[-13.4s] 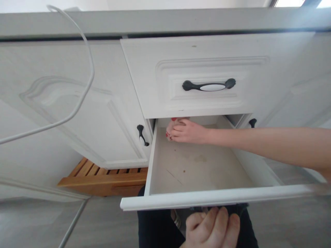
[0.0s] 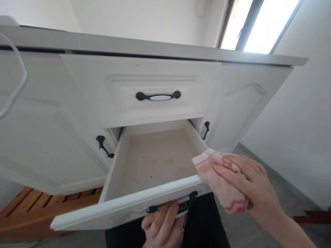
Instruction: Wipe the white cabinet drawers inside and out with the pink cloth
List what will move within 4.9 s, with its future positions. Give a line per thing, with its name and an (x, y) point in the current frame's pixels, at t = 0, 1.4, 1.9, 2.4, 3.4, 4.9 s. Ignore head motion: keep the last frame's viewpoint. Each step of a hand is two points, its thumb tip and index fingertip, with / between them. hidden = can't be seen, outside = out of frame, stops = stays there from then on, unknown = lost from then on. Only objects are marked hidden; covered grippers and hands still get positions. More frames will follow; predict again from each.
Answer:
pink patterned cloth: (221, 178) (81, 219) (126, 209) (143, 195) (199, 150) (148, 133)
white drawer with black handle: (158, 186) (179, 165) (168, 164) (159, 164) (161, 150) (160, 137)
left hand: (174, 214)/(184, 215) (186, 221)/(182, 205) unknown
right hand: (227, 180)/(212, 169) outside/(94, 195) (132, 231)/(122, 228) (163, 202)/(159, 197) (190, 159)/(192, 144) (143, 145)/(132, 138)

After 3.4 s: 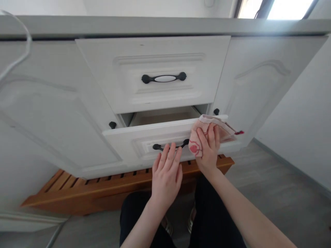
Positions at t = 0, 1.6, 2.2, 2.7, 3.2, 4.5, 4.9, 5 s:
pink patterned cloth: (207, 133) (155, 118) (194, 127) (165, 114) (139, 141) (212, 106) (197, 132) (197, 141)
white drawer with black handle: (168, 136) (167, 124) stops
left hand: (178, 164)/(182, 148) (177, 213)/(178, 205) (177, 220)/(182, 222) (178, 220)/(182, 219) (177, 230)/(179, 221) unknown
right hand: (197, 143)/(199, 127) (151, 131)/(140, 124) (188, 136)/(185, 124) (165, 119)/(162, 107) (136, 146)/(125, 143) (209, 114)/(211, 101) (195, 138)/(191, 129) (196, 148)/(191, 140)

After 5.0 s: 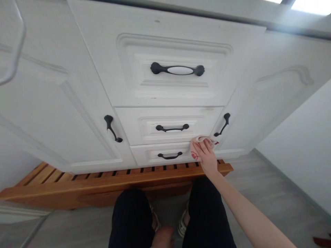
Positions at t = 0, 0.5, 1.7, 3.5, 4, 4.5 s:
pink patterned cloth: (201, 146) (160, 132) (207, 164) hidden (179, 169) (146, 148)
white drawer with black handle: (169, 154) (169, 154) (169, 154) (167, 170) (158, 188) (155, 184)
right hand: (199, 153)/(194, 144) (155, 144)/(147, 137) (210, 164)/(201, 158) unknown

